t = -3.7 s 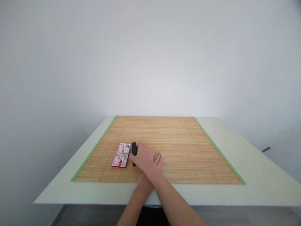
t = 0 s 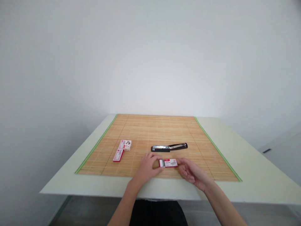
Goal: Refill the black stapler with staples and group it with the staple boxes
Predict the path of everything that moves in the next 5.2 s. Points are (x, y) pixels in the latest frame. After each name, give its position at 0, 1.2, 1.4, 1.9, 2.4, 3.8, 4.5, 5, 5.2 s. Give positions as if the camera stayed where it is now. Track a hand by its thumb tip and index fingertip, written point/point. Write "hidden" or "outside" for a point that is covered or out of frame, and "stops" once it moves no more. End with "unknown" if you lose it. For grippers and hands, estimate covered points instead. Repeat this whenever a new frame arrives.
black stapler: (169, 148) (169, 148) (169, 148) (169, 148) (169, 148) (171, 155) (171, 155) (171, 155) (168, 155)
red and white staple box: (169, 163) (162, 163) (162, 163) (166, 163) (165, 163) (158, 160) stops
strip of staples: hidden hidden hidden (177, 162) hidden (160, 154) (158, 155) hidden hidden
left hand: (162, 169)/(163, 160) (158, 168)/(161, 162) (158, 168)/(161, 161) (159, 168)/(160, 160) (160, 169)/(162, 159) (160, 159)/(158, 154) stops
right hand: (180, 160)/(177, 166) (166, 162)/(166, 166) (167, 162)/(167, 164) (176, 164)/(176, 165) (171, 169)/(169, 164) (161, 155)/(161, 155) (162, 155)/(162, 159) (189, 151)/(186, 148) (176, 147)/(175, 145)

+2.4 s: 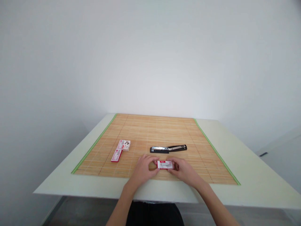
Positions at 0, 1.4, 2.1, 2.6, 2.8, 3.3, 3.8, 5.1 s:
black stapler: (168, 149) (170, 155) (170, 156) (170, 156) (167, 155) (160, 154) (172, 156) (164, 157)
red and white staple box: (165, 164) (158, 161) stops
left hand: (158, 169)/(160, 159) (159, 160)/(157, 154) (159, 160)/(156, 155) (158, 160)/(156, 154) (158, 161)/(156, 155) (158, 159)/(156, 154) (158, 159)/(158, 152) (148, 161)/(144, 149)
right hand: (169, 169)/(168, 165) (160, 156)/(160, 155) (161, 156)/(161, 159) (188, 152)/(185, 149) (175, 148)/(174, 145) (159, 157)/(157, 153) (173, 155)/(173, 154) (170, 155)/(167, 153)

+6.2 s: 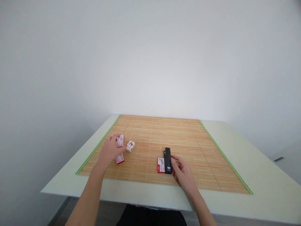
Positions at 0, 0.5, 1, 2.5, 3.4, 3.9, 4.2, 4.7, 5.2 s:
black stapler: (167, 160) (168, 160) (169, 160) (167, 160) (168, 160) (168, 160) (170, 160) (207, 159) (209, 161)
red and white staple box: (120, 141) (160, 163) (162, 164) hidden hidden hidden hidden hidden hidden
red and white staple box: (120, 158) (120, 158) (120, 158) (120, 158) (120, 158) (162, 163) (164, 163) (203, 163) (204, 164)
small white staple box with a picture: (130, 146) (130, 146) (130, 146) (131, 145) (161, 151) (161, 151) (163, 151) (197, 152) (197, 152)
left hand: (126, 145)/(122, 135) (163, 173)/(162, 160) (164, 176)/(158, 152) (130, 143)/(129, 142) (160, 151)/(162, 148) (159, 159)/(158, 152) (165, 160)/(160, 153) (199, 165)/(197, 149) (196, 165)/(198, 151)
right hand: (174, 160)/(171, 157) (171, 163)/(169, 159) (172, 162)/(170, 158) (171, 162)/(170, 156) (165, 174)/(169, 158) (166, 175)/(169, 158) (171, 175)/(171, 158) (208, 173)/(206, 160) (209, 173)/(208, 161)

